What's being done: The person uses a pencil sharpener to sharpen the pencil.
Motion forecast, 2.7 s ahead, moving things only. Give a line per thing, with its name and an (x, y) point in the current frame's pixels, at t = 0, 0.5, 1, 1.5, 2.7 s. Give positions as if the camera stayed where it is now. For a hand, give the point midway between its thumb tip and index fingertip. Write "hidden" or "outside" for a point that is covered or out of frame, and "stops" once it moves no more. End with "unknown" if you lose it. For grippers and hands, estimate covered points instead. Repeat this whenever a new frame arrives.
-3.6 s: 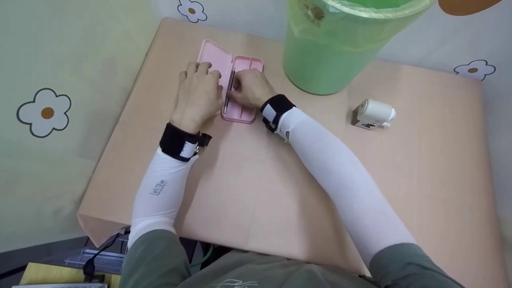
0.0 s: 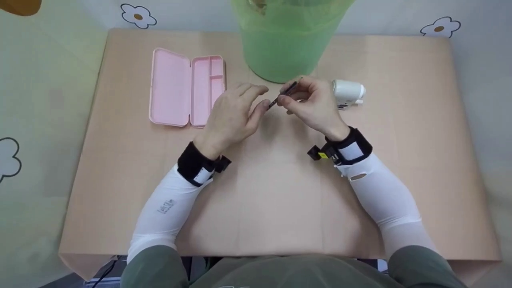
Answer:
dark blue pencil: (280, 98) (281, 95) (281, 101) (273, 99) (271, 103)
left hand: (265, 98) (267, 107) (266, 108) (262, 107) (260, 110)
right hand: (277, 99) (274, 100) (276, 105) (296, 102) (335, 98)

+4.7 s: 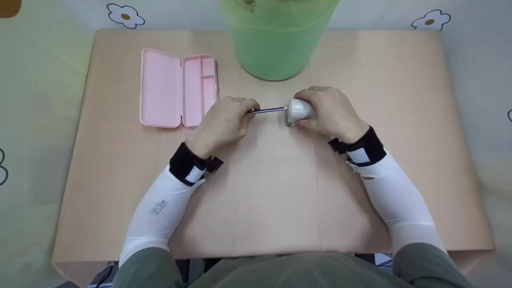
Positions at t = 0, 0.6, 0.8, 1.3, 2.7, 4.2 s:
left hand: (253, 116) (255, 115) (255, 115) (257, 114) (259, 113) (266, 116)

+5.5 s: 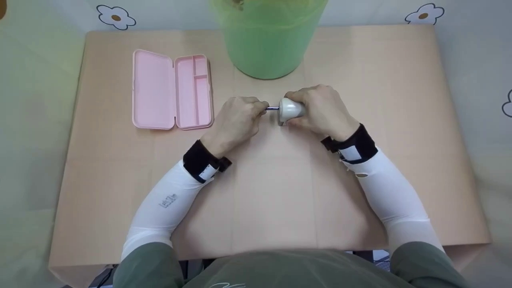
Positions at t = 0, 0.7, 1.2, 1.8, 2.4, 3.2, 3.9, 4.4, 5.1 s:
dark blue pencil: (266, 108) (267, 108) (267, 108) (269, 108) (273, 108) (249, 107) (240, 105) stops
left hand: (262, 113) (263, 112) (261, 115) (262, 115) (282, 110) (294, 111) (284, 110) stops
right hand: (283, 117) (282, 117) (281, 116) (282, 117) (291, 115) (309, 119) (296, 120) (295, 123) (297, 126)

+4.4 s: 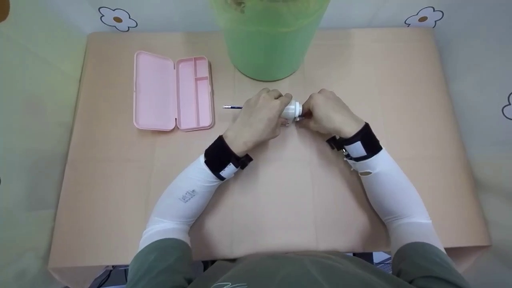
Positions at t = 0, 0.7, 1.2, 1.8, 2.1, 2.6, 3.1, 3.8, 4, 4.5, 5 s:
right hand: (295, 125) (297, 128) (298, 132) (301, 134) (302, 135) (302, 134) (304, 134) (300, 126) (302, 125) (303, 122) (304, 118)

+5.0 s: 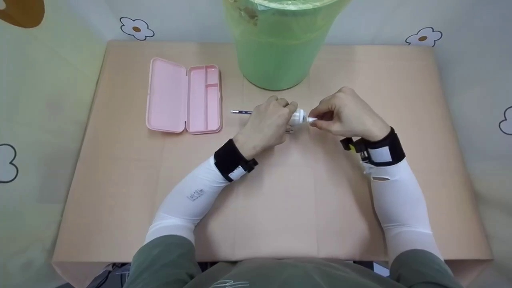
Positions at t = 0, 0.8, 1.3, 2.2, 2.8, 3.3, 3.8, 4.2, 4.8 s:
right hand: (308, 125) (307, 112) (308, 110) (307, 106) (306, 103) (305, 101) (305, 101) (304, 102) (302, 106)

